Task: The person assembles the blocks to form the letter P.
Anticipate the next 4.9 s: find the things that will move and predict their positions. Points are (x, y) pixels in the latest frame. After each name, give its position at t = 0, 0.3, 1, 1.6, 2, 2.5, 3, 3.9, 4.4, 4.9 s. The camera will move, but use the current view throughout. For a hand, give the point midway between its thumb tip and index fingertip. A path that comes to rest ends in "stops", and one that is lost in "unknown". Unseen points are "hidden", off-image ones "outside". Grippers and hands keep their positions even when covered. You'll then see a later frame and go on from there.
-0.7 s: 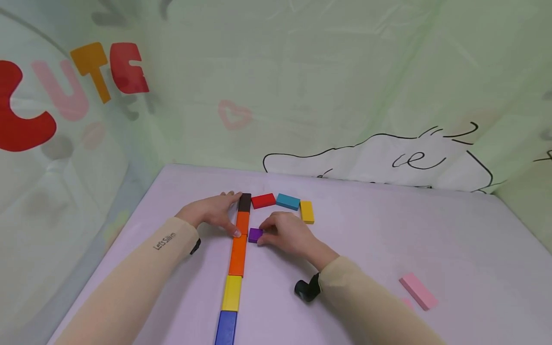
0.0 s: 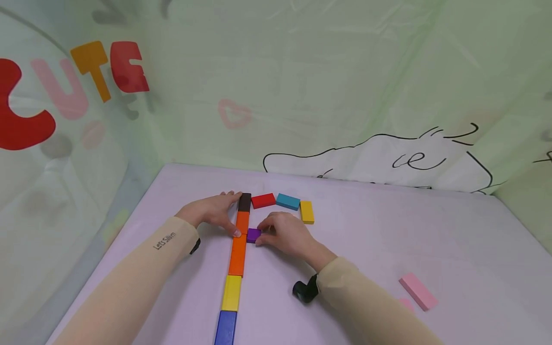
pink rectangular block: (418, 291) (418, 291) (418, 291) (418, 291) (418, 291) (420, 292) (421, 293) (406, 273) (354, 254) (303, 245)
right hand: (269, 236) (269, 236) (270, 236) (269, 236) (283, 235) (367, 255) (441, 299) (429, 276) (376, 256) (326, 246)

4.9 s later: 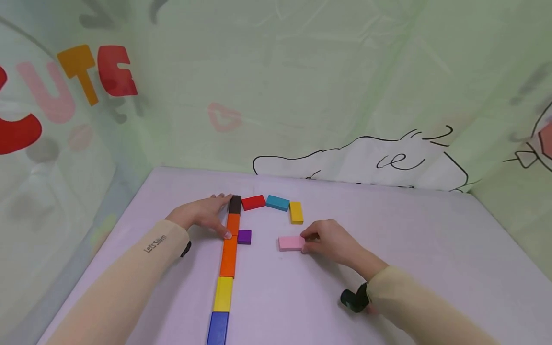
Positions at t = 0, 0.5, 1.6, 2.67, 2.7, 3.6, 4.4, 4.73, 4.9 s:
pink rectangular block: (292, 243) (270, 240) (264, 239) stops
pink rectangular block: (373, 310) (373, 310) (373, 310) (373, 310) (373, 310) (373, 310) (389, 308) (389, 301) (391, 299)
right hand: (315, 244) (291, 241) (286, 240) (286, 239) (286, 239) (360, 260) (397, 310) (402, 303) (404, 301)

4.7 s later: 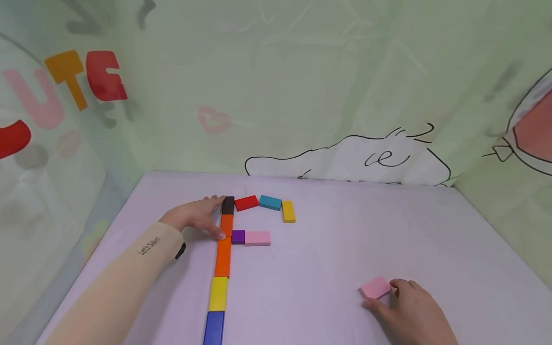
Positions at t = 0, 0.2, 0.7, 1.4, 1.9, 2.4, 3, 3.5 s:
pink rectangular block: (375, 288) (377, 287) (364, 272) (312, 244) (290, 234) (286, 232) (283, 230) (282, 230)
right hand: (391, 294) (393, 292) (380, 277) (328, 251) (305, 241) (301, 240) stops

